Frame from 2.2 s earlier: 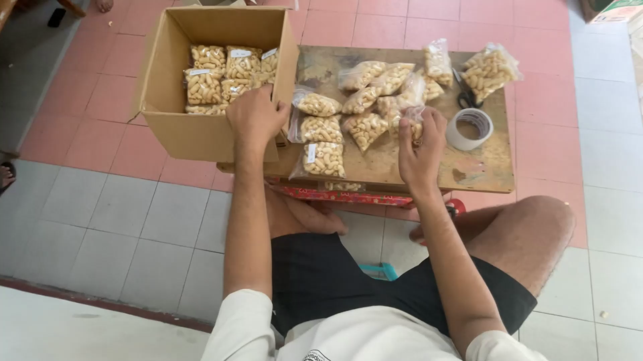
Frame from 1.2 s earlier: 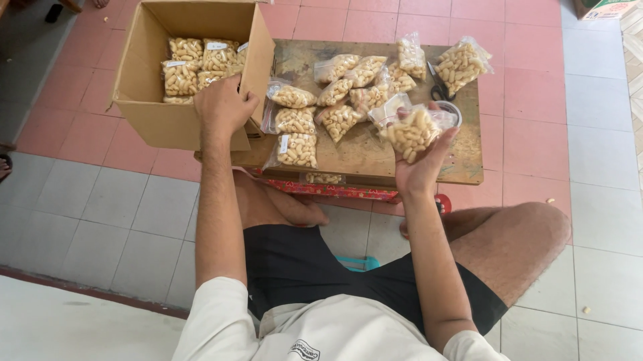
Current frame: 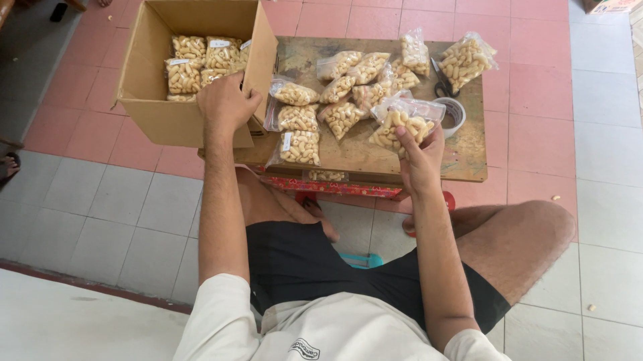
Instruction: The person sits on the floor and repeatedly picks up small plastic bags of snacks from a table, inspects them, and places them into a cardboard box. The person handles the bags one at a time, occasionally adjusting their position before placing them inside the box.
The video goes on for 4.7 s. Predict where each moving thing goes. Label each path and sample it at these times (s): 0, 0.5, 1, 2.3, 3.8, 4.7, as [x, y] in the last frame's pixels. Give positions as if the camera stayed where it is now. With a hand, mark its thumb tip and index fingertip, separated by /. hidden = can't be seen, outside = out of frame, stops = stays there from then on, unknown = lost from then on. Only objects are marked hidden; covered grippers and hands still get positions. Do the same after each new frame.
clear zip bag of puffed snacks: [405, 126] [410, 117] [406, 122] [352, 138] [346, 151] [341, 152]
left hand: [257, 97]/[246, 96] [256, 93]/[253, 94] [255, 92]/[251, 94] [345, 147]/[336, 131] [330, 141]/[335, 149] [320, 137]/[329, 148]
right hand: [400, 125]/[419, 108] [423, 112]/[425, 98] [418, 117]/[417, 115] [358, 139]/[350, 139] [335, 175]/[348, 129] [337, 176]/[343, 134]

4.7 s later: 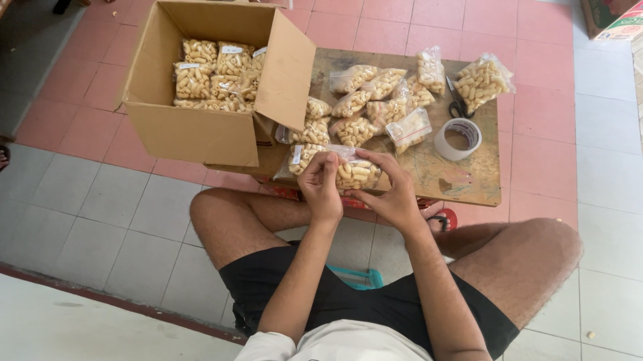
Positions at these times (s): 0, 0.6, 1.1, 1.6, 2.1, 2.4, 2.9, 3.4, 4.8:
clear zip bag of puffed snacks: [354, 170] [354, 171] [353, 172] [352, 175] [371, 165] [379, 160] [377, 159] [376, 160] [370, 166]
left hand: [333, 153]/[341, 165] [331, 153]/[342, 164] [327, 155]/[338, 166] [329, 157]/[331, 163] [369, 178]/[351, 146] [376, 186]/[360, 145] [364, 175]/[356, 141] [369, 179]/[359, 142] [364, 180]/[356, 157]
right hand: [348, 194]/[357, 152] [347, 192]/[356, 155] [344, 193]/[354, 159] [343, 192]/[355, 163] [358, 179]/[376, 148] [370, 170]/[391, 139] [366, 171]/[391, 135] [366, 173]/[392, 136] [361, 180]/[386, 143]

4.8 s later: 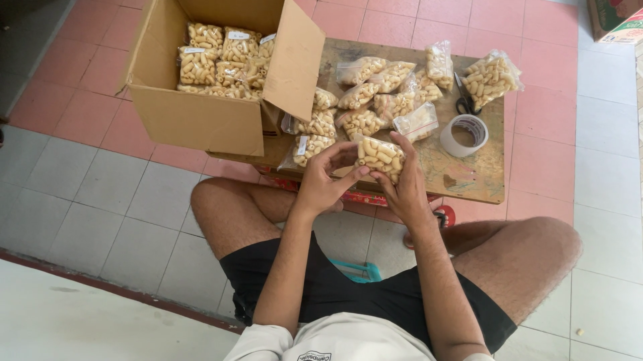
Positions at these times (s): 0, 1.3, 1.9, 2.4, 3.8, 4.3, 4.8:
clear zip bag of puffed snacks: [380, 157] [236, 22] [177, 67] [182, 91] [203, 88] stops
labelled zip bag of puffed snacks: [416, 122] [416, 122] [416, 122] hidden [430, 127] [441, 150] [418, 156]
open brown cardboard box: [217, 73] [217, 73] [223, 58] [218, 55] [227, 70] stops
left hand: [374, 172]/[365, 148] [184, 90]/[180, 77] [209, 106]/[204, 102] [208, 107]/[205, 101] [284, 96]/[291, 76] [298, 104]/[294, 82] [408, 165]/[392, 144]
right hand: [370, 172]/[396, 135] [255, 61]/outside [181, 77]/[179, 66] [185, 87]/[183, 81] [405, 150]/[414, 127] [440, 159]/[464, 156] [420, 164]/[477, 132]

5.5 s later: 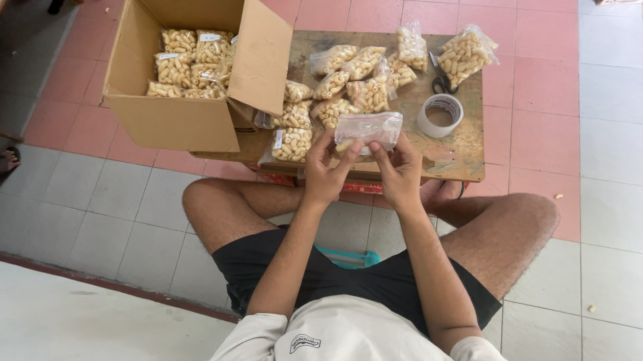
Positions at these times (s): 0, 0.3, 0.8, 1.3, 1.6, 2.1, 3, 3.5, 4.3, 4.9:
labelled zip bag of puffed snacks: [367, 133] [366, 132] [371, 133] [364, 132] [353, 143] [332, 155] [345, 150] [360, 142] [354, 138] [313, 125]
left hand: [364, 143]/[357, 136] [364, 142]/[360, 140] [366, 145]/[358, 139] [356, 141]/[351, 142] [341, 146]/[344, 159] [312, 140]/[321, 160] [354, 154]/[336, 115] [360, 155]/[348, 138] [347, 152]/[335, 128] [311, 139]/[298, 123]
right hand: [369, 140]/[370, 135] [367, 144]/[371, 137] [370, 138]/[373, 139] [381, 142]/[375, 141] [381, 150]/[385, 134] [331, 172]/[341, 145] [354, 165]/[364, 143] [366, 151]/[379, 127] [359, 147]/[376, 122] [361, 143]/[372, 116]

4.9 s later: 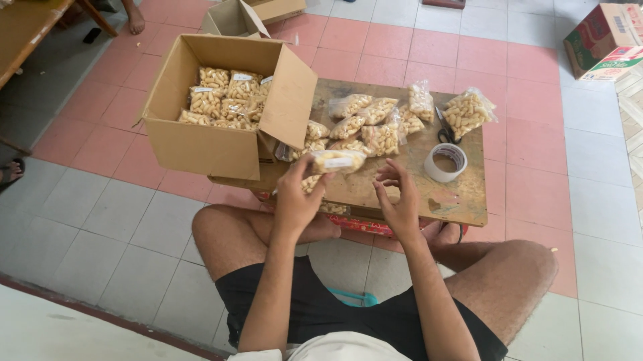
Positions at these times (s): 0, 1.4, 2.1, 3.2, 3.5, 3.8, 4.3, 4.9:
labelled zip bag of puffed snacks: [337, 161] [222, 85] [267, 71] [264, 78] stops
left hand: [333, 174]/[322, 158] [225, 99]/[206, 86] [264, 74]/[258, 75] [281, 114]/[276, 102] stops
right hand: [375, 182]/[388, 158] [383, 178]/[381, 172] [379, 174]/[377, 168] [379, 182]/[374, 174] [377, 182]/[372, 173] [356, 193]/[350, 174] [337, 200]/[330, 180] [346, 178]/[345, 152]

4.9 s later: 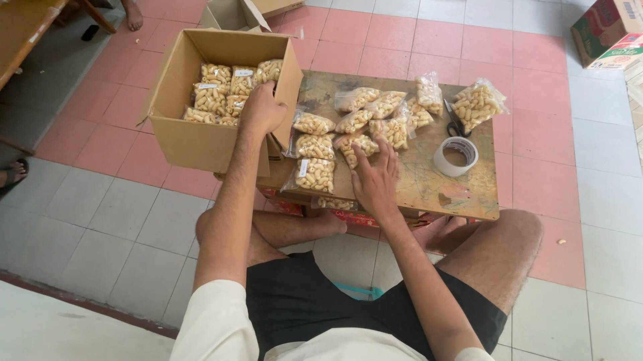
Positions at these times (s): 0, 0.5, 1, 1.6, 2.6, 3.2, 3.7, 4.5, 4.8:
labelled zip bag of puffed snacks: [357, 148] [355, 153] [362, 151] [389, 152] [402, 168] [399, 169] [398, 171] [373, 175] [368, 180]
left hand: [284, 106]/[280, 98] [286, 107]/[280, 98] [288, 109]/[284, 100] [380, 172]/[374, 156] [400, 170]/[398, 162] [395, 169]/[391, 169] [390, 168]/[388, 172] [352, 162]/[355, 181] [346, 164]/[350, 185]
right hand: [354, 172]/[353, 146] [370, 167]/[366, 158] [379, 161]/[375, 153] [393, 176]/[396, 155] [401, 169]/[400, 162] [401, 168]/[397, 171] [421, 167]/[405, 169] [366, 199]/[382, 169] [360, 200]/[377, 170]

